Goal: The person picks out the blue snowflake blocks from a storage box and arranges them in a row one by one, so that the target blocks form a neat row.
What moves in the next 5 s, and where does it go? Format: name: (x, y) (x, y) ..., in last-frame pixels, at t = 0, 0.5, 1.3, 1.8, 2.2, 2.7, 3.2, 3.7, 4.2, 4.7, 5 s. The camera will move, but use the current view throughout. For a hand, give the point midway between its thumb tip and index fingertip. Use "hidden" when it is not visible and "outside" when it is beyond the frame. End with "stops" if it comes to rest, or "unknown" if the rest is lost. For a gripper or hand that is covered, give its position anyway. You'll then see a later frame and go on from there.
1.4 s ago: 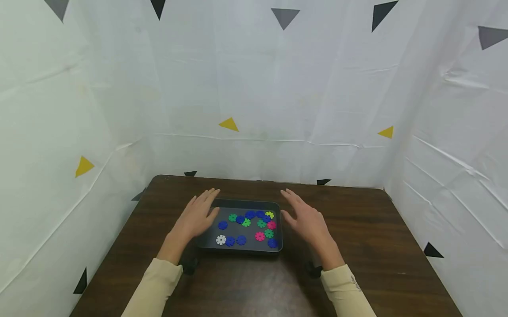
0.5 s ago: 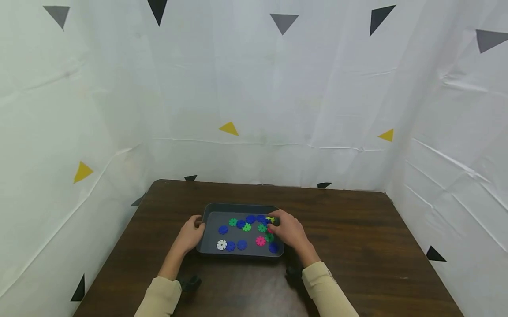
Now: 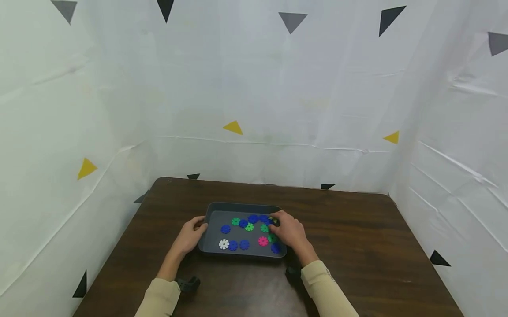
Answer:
blue snowflake block: (269, 222) (269, 222) (269, 223) (278, 215) (286, 217) (294, 221) (293, 228) stops
right hand: (270, 218) (270, 219) (273, 219) (282, 212) (291, 214) (299, 217) (297, 221) (299, 221) (295, 217) (271, 213) (266, 213)

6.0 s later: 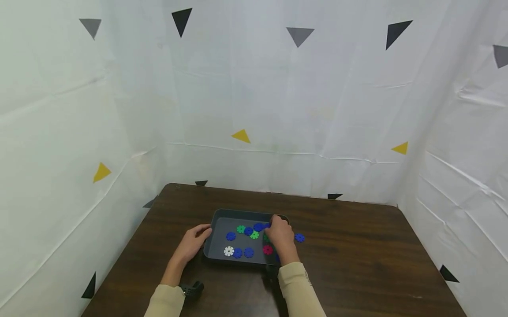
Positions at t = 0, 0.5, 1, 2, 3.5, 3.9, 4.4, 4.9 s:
blue snowflake block: (268, 226) (267, 232) (269, 232) (276, 222) (309, 237) stops
right hand: (270, 223) (272, 226) (272, 227) (280, 221) (314, 234) (313, 235) (313, 234) (315, 230)

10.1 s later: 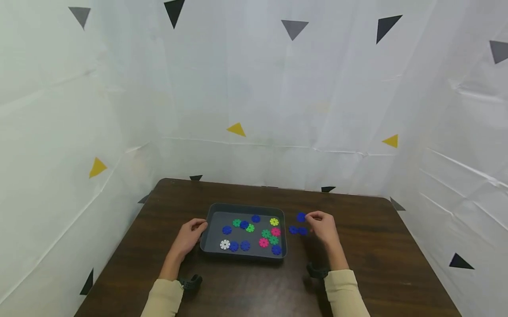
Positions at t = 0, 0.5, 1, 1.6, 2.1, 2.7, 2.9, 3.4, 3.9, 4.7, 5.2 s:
blue snowflake block: (302, 217) (314, 224) (313, 230) stops
right hand: (306, 215) (318, 222) (316, 227) (316, 228) (312, 225) (286, 231) (277, 237) (275, 243) stops

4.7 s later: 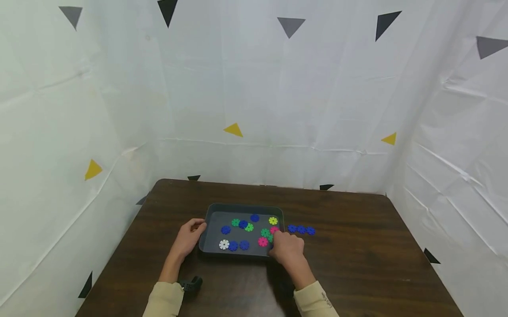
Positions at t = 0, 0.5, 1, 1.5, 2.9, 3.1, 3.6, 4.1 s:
blue snowflake block: hidden hidden hidden hidden (266, 246) (266, 240) (274, 230) (291, 223)
right hand: (275, 245) (273, 243) (274, 241) (274, 240) (272, 243) (271, 236) (280, 229) (296, 221)

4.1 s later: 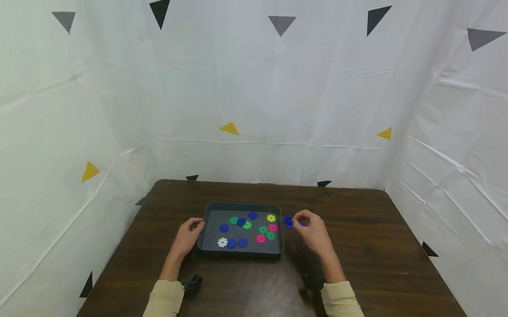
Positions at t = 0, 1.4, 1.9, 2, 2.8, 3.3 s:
blue snowflake block: (288, 220) (320, 228) stops
right hand: (293, 218) (323, 226) (322, 225) (322, 224) (298, 206) (267, 209)

